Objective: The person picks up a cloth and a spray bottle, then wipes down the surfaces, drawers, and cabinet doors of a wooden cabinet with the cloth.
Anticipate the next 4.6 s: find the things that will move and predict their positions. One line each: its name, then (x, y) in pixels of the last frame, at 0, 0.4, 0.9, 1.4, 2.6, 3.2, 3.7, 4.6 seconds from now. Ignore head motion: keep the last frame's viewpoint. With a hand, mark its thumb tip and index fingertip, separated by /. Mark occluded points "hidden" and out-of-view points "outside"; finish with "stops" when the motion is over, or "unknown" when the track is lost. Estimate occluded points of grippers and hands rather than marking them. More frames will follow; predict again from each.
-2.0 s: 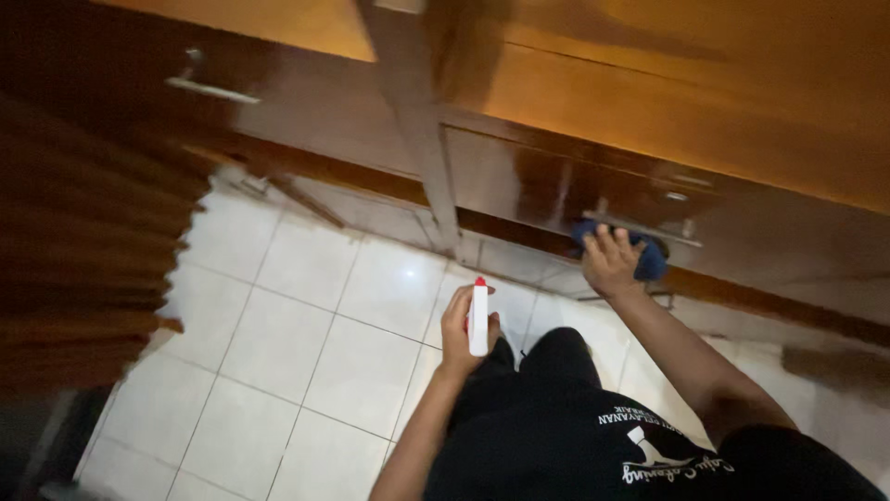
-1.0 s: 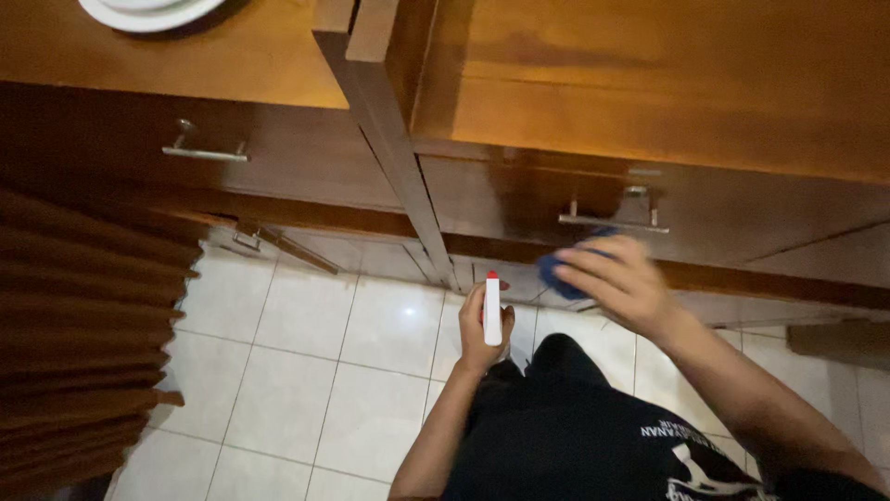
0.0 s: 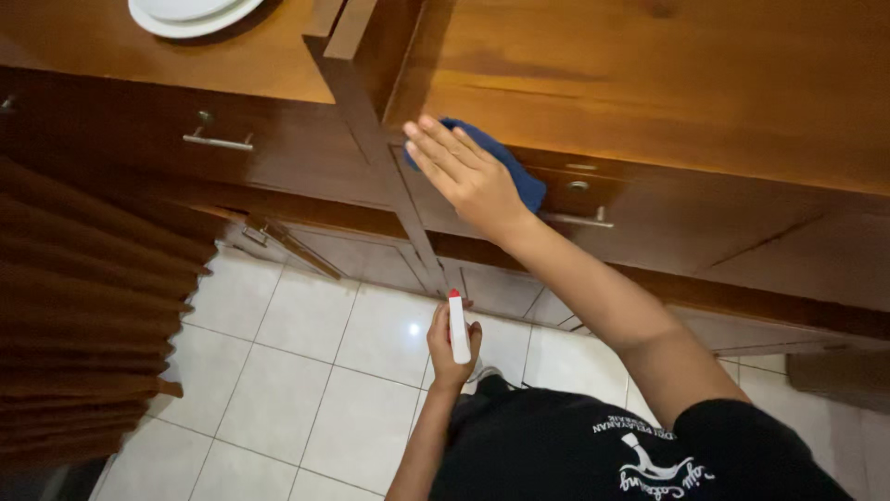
white spray bottle with red nozzle: (460, 331) (502, 329) (522, 330) (508, 323) (512, 310) (509, 312) (504, 314) (489, 334)
blue cloth: (487, 163) (706, 152) (674, 254) (588, 241) (688, 232) (731, 233) (783, 195) (517, 134)
left hand: (476, 326)/(467, 305) (517, 329)/(513, 306) (537, 330)/(533, 305) (523, 324)/(518, 298) (527, 312)/(525, 289) (526, 313)/(524, 291) (523, 314)/(520, 290) (505, 335)/(491, 314)
right hand: (441, 167)/(415, 141) (715, 137)/(723, 86) (633, 245)/(624, 233) (551, 234)/(541, 223) (673, 230)/(690, 218) (717, 227)/(758, 223) (773, 191)/(813, 169) (492, 138)/(472, 107)

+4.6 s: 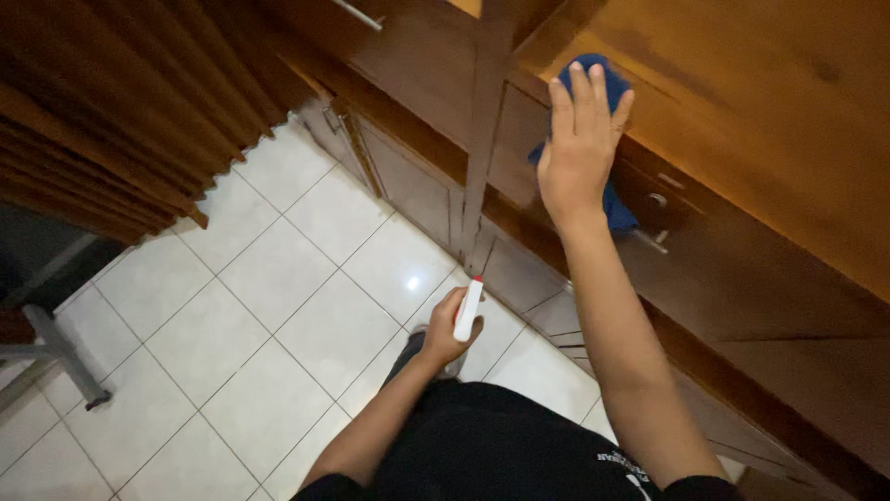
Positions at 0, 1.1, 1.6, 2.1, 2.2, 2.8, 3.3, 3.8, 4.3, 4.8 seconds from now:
white spray bottle with red nozzle: (467, 312) (350, 234) (375, 248) (424, 263) (417, 260) (373, 242) (381, 203) (399, 207) (430, 204) (497, 252)
blue cloth: (587, 132) (480, 236) (486, 263) (589, 275) (581, 280) (454, 169) (510, 169) (521, 231) (562, 255) (726, 327)
left hand: (481, 320)/(478, 294) (374, 237)/(369, 219) (403, 253)/(396, 220) (449, 271)/(441, 237) (444, 269)/(436, 236) (403, 245)/(395, 216) (403, 214)/(406, 188) (420, 220)/(432, 197) (445, 223)/(465, 203) (512, 275)/(551, 238)
right hand: (561, 125)/(558, 84) (484, 237)/(478, 212) (497, 261)/(497, 245) (574, 272)/(582, 268) (559, 281)/(568, 272) (434, 174)/(424, 149) (500, 179)/(504, 153) (522, 223)/(548, 225) (553, 248)/(600, 270) (726, 344)/(794, 352)

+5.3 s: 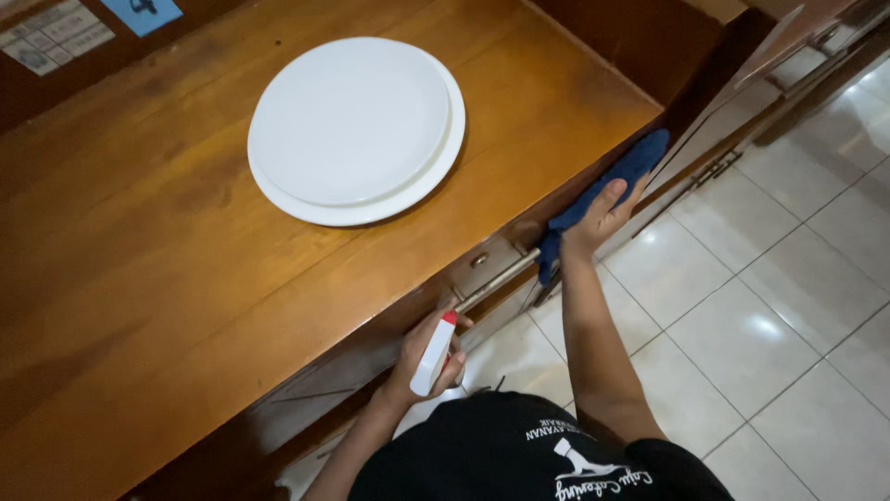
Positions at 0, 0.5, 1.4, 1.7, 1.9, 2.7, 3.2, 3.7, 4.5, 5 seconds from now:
white spray bottle with red nozzle: (434, 358) (419, 362) (256, 478) outside outside (222, 498) (246, 489) (234, 497) outside outside
blue cloth: (601, 195) (572, 183) (349, 301) (156, 413) (214, 407) (346, 336) (319, 379) (294, 382) (348, 327) (349, 355)
left hand: (460, 351)/(457, 306) (447, 357)/(435, 303) (284, 473)/(269, 428) outside/(201, 474) outside/(211, 468) (254, 491)/(240, 452) (274, 486)/(266, 446) (266, 488)/(251, 449) (245, 497)/(233, 458) (261, 498)/(257, 462)
right hand: (612, 187)/(639, 161) (572, 186)/(605, 130) (321, 284)/(318, 245) (157, 419)/(116, 405) (208, 400)/(181, 398) (348, 322)/(366, 302) (323, 366)/(335, 347) (285, 375)/(287, 360) (349, 317)/(371, 295) (374, 313)/(399, 292)

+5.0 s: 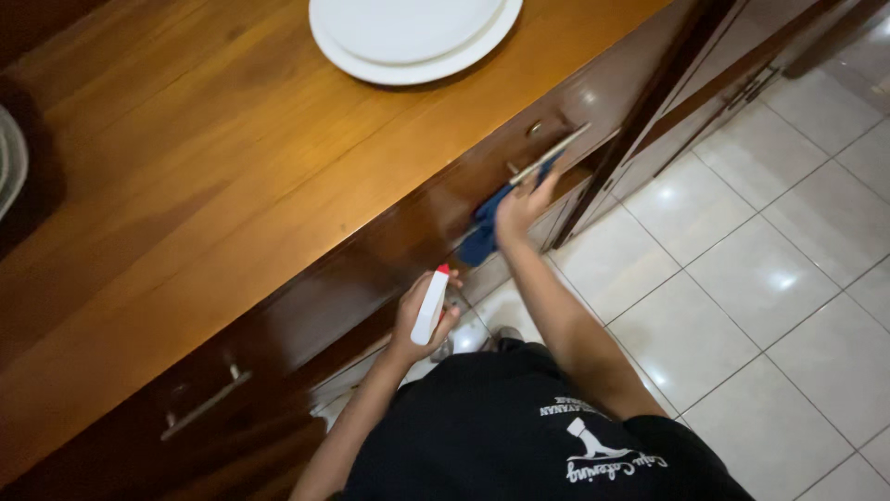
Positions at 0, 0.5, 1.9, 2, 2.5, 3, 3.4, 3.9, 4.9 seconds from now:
white spray bottle with red nozzle: (430, 309) (468, 301) (431, 345) (428, 344) (442, 332) (436, 337) (438, 366) (438, 380) (442, 382)
blue cloth: (498, 216) (545, 215) (450, 190) (461, 196) (478, 295) (495, 308) (459, 188) (436, 249) (455, 222)
left hand: (455, 308)/(454, 275) (490, 304)/(492, 269) (453, 337)/(435, 309) (452, 337)/(431, 311) (456, 316)/(444, 304) (451, 317)/(429, 301) (449, 344)/(433, 336) (452, 362)/(436, 354) (453, 365)/(438, 356)
right hand: (531, 169)/(552, 153) (593, 171)/(608, 163) (451, 210)/(433, 194) (444, 215)/(433, 199) (499, 279)/(473, 265) (502, 278)/(493, 269) (469, 188)/(469, 151) (435, 268)/(414, 255) (430, 235)/(424, 218)

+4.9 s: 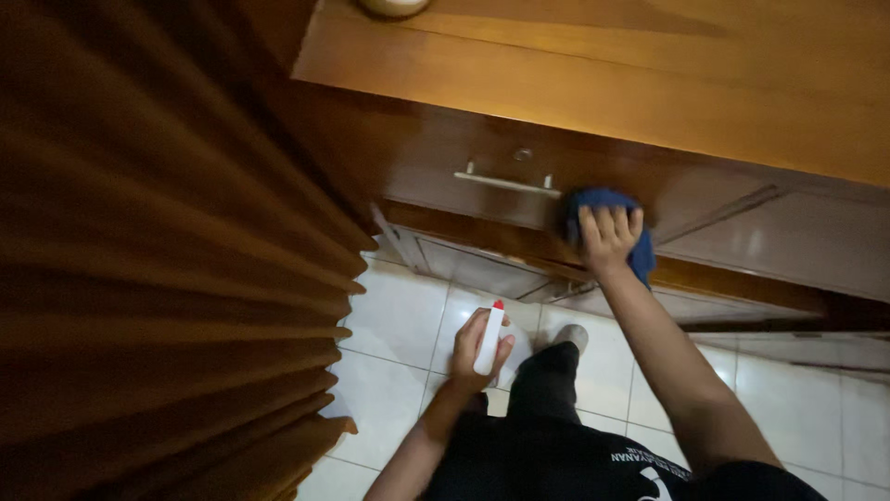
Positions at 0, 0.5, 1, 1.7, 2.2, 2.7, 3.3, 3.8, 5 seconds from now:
white spray bottle with red nozzle: (489, 341) (482, 349) (449, 358) (437, 342) (454, 340) (462, 336) (487, 337) (478, 345) (567, 358)
blue cloth: (609, 228) (516, 197) (443, 174) (572, 214) (518, 160) (445, 151) (483, 158) (591, 229) (825, 264)
left hand: (509, 337)/(504, 319) (501, 343)/(495, 328) (468, 352)/(458, 334) (458, 336)/(450, 320) (476, 337)/(467, 318) (484, 331)/(474, 311) (511, 339)/(500, 317) (501, 339)/(491, 323) (591, 370)/(594, 352)
right hand: (576, 220)/(587, 201) (476, 197)/(457, 177) (421, 182)/(394, 157) (571, 233)/(564, 200) (459, 149)/(428, 110) (453, 167)/(401, 104) (432, 149)/(397, 104) (567, 230)/(548, 208) (772, 270)/(853, 267)

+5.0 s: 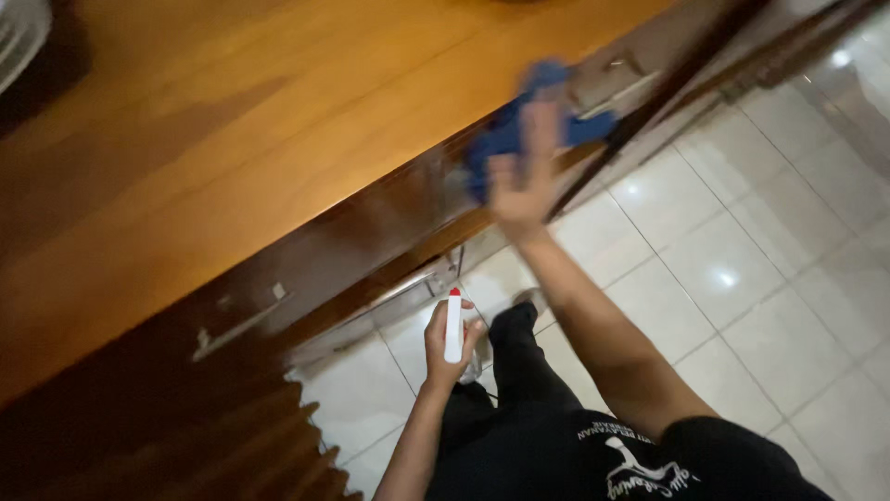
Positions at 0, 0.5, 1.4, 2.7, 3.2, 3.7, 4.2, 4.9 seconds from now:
white spray bottle with red nozzle: (455, 330) (459, 306) (560, 240) (616, 242) (650, 315) (728, 365) (749, 379) (720, 297)
blue cloth: (528, 132) (529, 201) (671, 80) (623, 208) (691, 328) (740, 382) (762, 412) (741, 340)
left hand: (478, 322)/(468, 307) (485, 305)/(478, 284) (584, 245)/(582, 228) (636, 254)/(638, 238) (674, 333)/(681, 318) (745, 385)/(776, 356) (761, 405)/(792, 385) (735, 323)/(756, 306)
right hand: (508, 160)/(541, 123) (547, 202)/(564, 176) (673, 69)/(722, 35) (644, 195)/(634, 186) (728, 317)/(716, 310) (778, 376)/(765, 363) (801, 397)/(783, 379) (776, 344)/(765, 332)

